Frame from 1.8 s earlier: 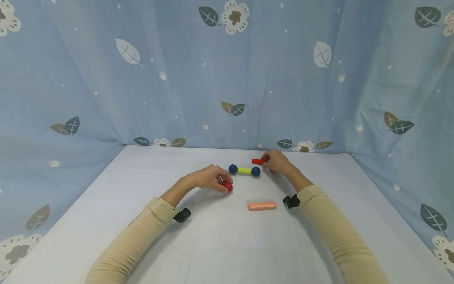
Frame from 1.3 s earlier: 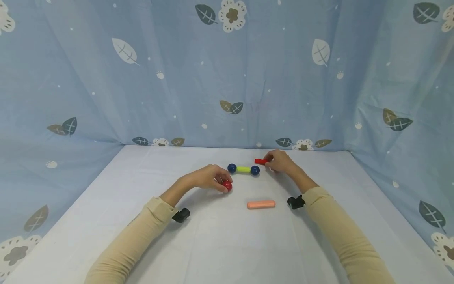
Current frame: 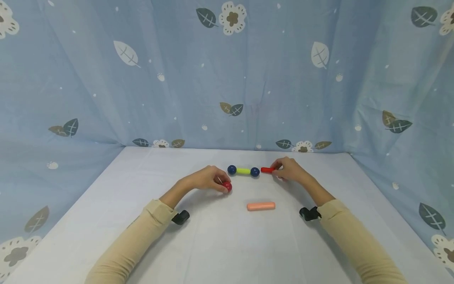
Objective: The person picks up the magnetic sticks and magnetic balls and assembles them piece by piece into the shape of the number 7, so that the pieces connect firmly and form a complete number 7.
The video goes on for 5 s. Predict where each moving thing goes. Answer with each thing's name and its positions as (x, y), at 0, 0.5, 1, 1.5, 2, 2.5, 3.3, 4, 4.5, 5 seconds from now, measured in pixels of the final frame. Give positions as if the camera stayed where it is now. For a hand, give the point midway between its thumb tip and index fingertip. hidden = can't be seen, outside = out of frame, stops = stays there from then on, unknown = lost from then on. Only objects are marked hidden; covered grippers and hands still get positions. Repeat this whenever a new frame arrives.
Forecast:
short red magnetic stick: (267, 170) (268, 172) (270, 170) (266, 171) (261, 175) (257, 178) (251, 184) (247, 185) (246, 186) (245, 188)
right hand: (271, 172) (272, 174) (274, 172) (270, 174) (265, 178) (261, 181) (255, 187) (250, 189) stops

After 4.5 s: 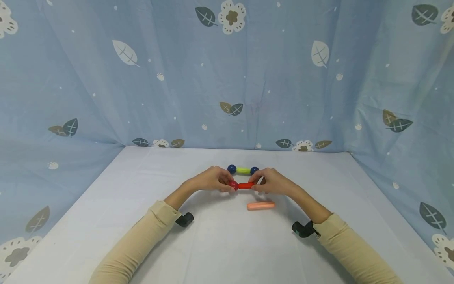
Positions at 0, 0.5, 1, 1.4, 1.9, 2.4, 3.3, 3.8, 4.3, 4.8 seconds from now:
long peach magnetic stick: (261, 206) (261, 206) (261, 206) (261, 206) (261, 206) (261, 206) (263, 201) (267, 196) (269, 193) (269, 192)
right hand: (250, 189) (250, 189) (248, 190) (252, 187) (257, 201) (257, 208) (260, 203) (263, 199) (265, 195) (265, 194)

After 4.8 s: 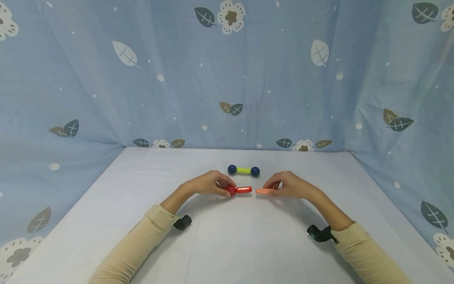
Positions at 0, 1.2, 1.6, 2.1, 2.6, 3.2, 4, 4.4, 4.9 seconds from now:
red magnetic ball: (231, 191) (232, 191) (232, 191) (232, 190) (232, 192) (233, 196) (238, 200) (242, 203) (247, 211)
short red magnetic stick: (244, 189) (244, 191) (244, 191) (244, 191) (245, 190) (245, 191) (247, 191) (250, 193) (252, 198)
long peach magnetic stick: (269, 192) (266, 191) (266, 191) (266, 190) (265, 186) (264, 183) (262, 178) stops
left hand: (231, 193) (231, 194) (231, 194) (231, 194) (231, 195) (231, 199) (236, 203) (238, 205) (236, 195)
right hand: (265, 194) (262, 193) (262, 194) (265, 193) (268, 188) (270, 178) (261, 178) stops

